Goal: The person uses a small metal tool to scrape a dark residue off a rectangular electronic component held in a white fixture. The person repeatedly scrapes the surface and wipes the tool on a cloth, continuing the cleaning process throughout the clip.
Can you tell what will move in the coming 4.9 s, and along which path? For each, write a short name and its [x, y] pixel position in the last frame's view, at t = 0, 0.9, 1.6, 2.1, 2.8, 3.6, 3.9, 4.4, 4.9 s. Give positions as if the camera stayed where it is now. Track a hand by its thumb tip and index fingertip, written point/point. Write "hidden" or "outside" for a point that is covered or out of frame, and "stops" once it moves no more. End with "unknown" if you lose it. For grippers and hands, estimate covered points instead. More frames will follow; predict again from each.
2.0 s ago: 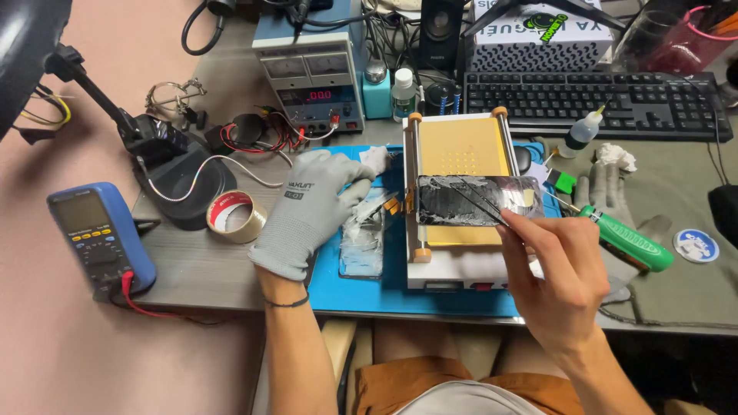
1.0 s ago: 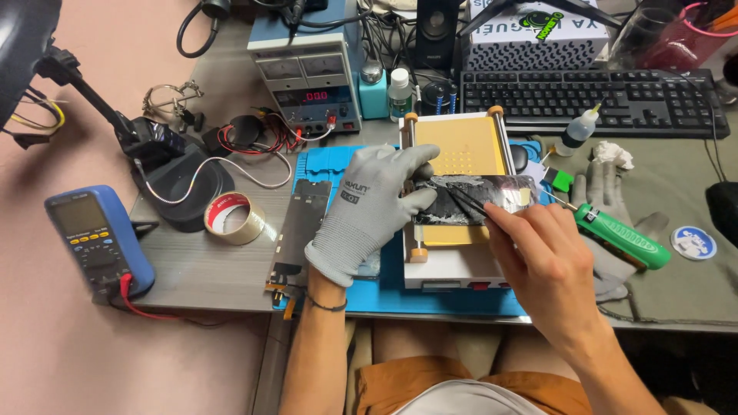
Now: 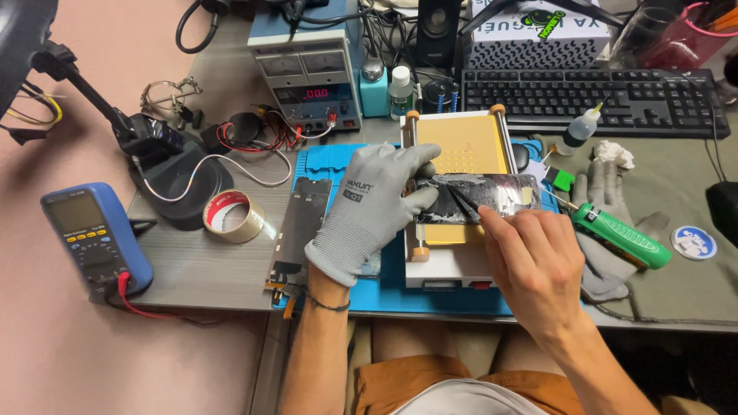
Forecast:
black metal tweezers: [468, 205] [473, 202] [464, 203] [461, 200] [484, 195] [489, 202] [488, 210] [489, 204] [492, 206]
left hand: [441, 191]/[440, 152] [438, 191]/[438, 155] [438, 192]/[437, 152] [441, 193]/[438, 153] [440, 191]/[438, 154] [431, 176]/[449, 156] [454, 196]/[461, 187] [356, 169]/[353, 188] [346, 188]/[378, 168]
right hand: [493, 219]/[484, 214] [497, 214]/[490, 213] [486, 214]/[479, 209] [487, 216]/[476, 208] [502, 204]/[492, 198] [511, 220]/[506, 209] [508, 221]/[497, 212] [518, 218]/[507, 207] [521, 217]/[513, 208]

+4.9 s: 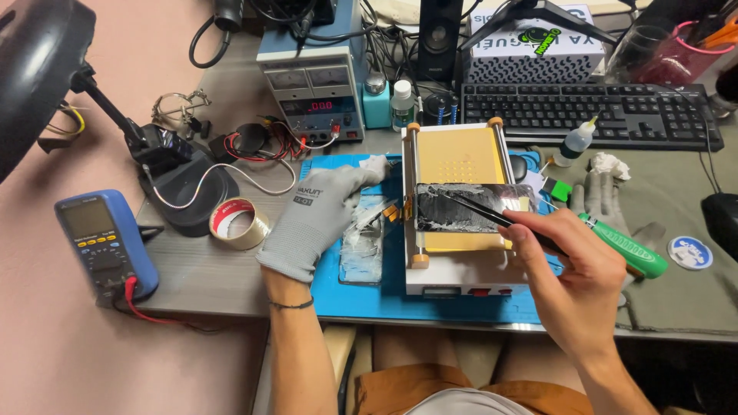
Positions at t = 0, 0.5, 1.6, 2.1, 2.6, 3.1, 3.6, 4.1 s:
black metal tweezers: [489, 214] [500, 212] [486, 212] [478, 206] stops
left hand: [348, 197]/[380, 178] [352, 192]/[384, 174] [456, 197]/[457, 165] [461, 202]/[455, 171] [461, 201]/[454, 174] [459, 200]/[455, 171] [459, 199]/[457, 167] [457, 201]/[458, 161]
right hand: [517, 226]/[509, 217] [526, 225]/[518, 214] [507, 232]/[502, 217] [499, 224]/[489, 218] [496, 225]/[488, 216] [497, 222]/[487, 214] stops

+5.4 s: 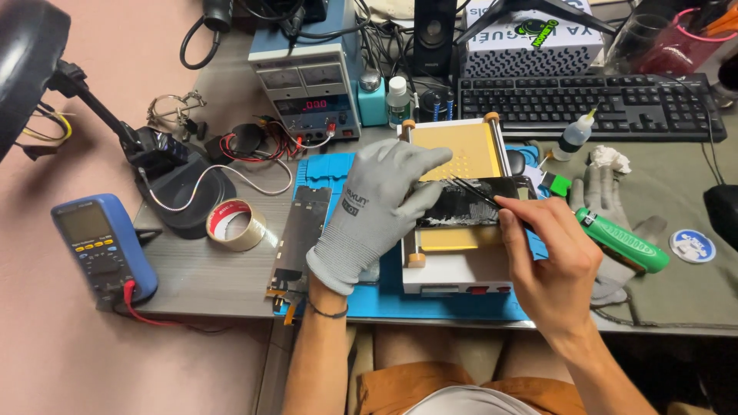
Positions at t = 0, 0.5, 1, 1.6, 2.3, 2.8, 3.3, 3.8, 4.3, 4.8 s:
black metal tweezers: [484, 197] [476, 206] [481, 207] [485, 207] [494, 206] [488, 205] [472, 203] [464, 204] stops
left hand: [433, 174]/[451, 153] [445, 177]/[429, 184] [343, 191]/[377, 180] [345, 187]/[344, 189] [350, 179]/[359, 170] [420, 190]/[419, 166] [438, 200]/[440, 169] [441, 200]/[436, 168] stops
right hand: [508, 208]/[495, 199] [499, 213]/[488, 206] [501, 219]/[493, 208] [506, 221]/[498, 207] [512, 219]/[505, 205] [500, 220]/[497, 203] [492, 217]/[484, 209] [486, 218]/[480, 206] stops

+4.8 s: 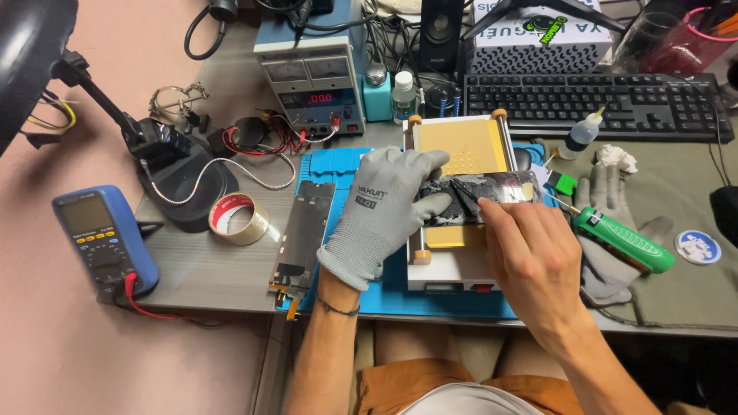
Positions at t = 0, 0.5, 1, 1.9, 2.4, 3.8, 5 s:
black metal tweezers: [469, 199] [472, 199] [481, 202] [490, 205] [477, 211] [505, 209] [493, 201]
left hand: [452, 201]/[446, 164] [455, 199]/[447, 161] [449, 182]/[450, 169] [386, 178]/[375, 181] [344, 185]/[361, 192] [362, 196]/[369, 197] [461, 201]/[449, 167]
right hand: [494, 213]/[484, 204] [498, 212]/[488, 204] [507, 215]/[495, 207] [516, 216]/[503, 206] [504, 227]/[497, 212] [532, 222]/[523, 208] [508, 214]/[510, 204]

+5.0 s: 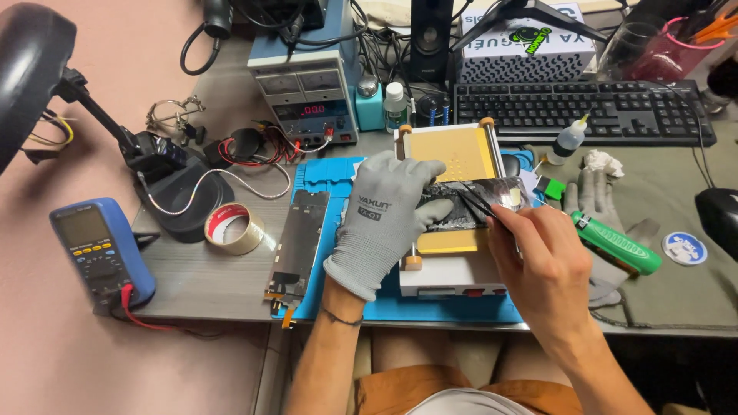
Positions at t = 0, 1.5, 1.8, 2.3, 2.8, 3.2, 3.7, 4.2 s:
black metal tweezers: [482, 206] [473, 204] [475, 203] [476, 202] [477, 200] [480, 197] [492, 189] [508, 188]
left hand: [452, 207]/[439, 174] [451, 205]/[445, 171] [450, 205]/[444, 171] [452, 205]/[444, 171] [453, 205]/[443, 171] [454, 198]/[444, 168] [451, 203]/[439, 156] [450, 202]/[439, 161]
right hand: [497, 219]/[498, 209] [491, 214]/[488, 208] [492, 212]/[489, 207] [492, 210]/[488, 207] [493, 209]/[491, 207] [497, 207]/[493, 205] [513, 202]/[509, 196] [527, 194]/[521, 192]

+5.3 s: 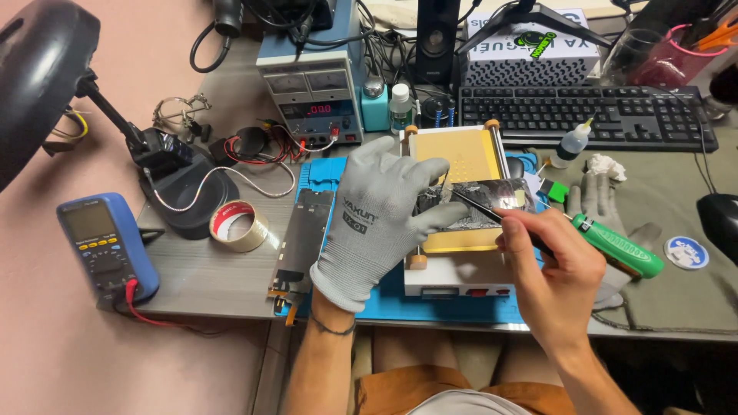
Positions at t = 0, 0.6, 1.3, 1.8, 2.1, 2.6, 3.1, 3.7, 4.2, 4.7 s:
black metal tweezers: [489, 212] [461, 223] [493, 218] [485, 211] [460, 212] [446, 212] stops
left hand: [470, 201]/[441, 173] [393, 190]/[390, 229] [358, 190]/[363, 190] [413, 191]/[412, 180] [405, 185]/[414, 178] [421, 200]/[415, 181] [421, 201]/[415, 183] [425, 205]/[415, 183] stops
right hand: [511, 221]/[501, 214] [484, 232]/[473, 225] [522, 228]/[509, 218] [506, 225]/[499, 208] [478, 221]/[476, 211] [463, 220]/[468, 218] [462, 215]/[471, 221] [465, 212]/[467, 214] stops

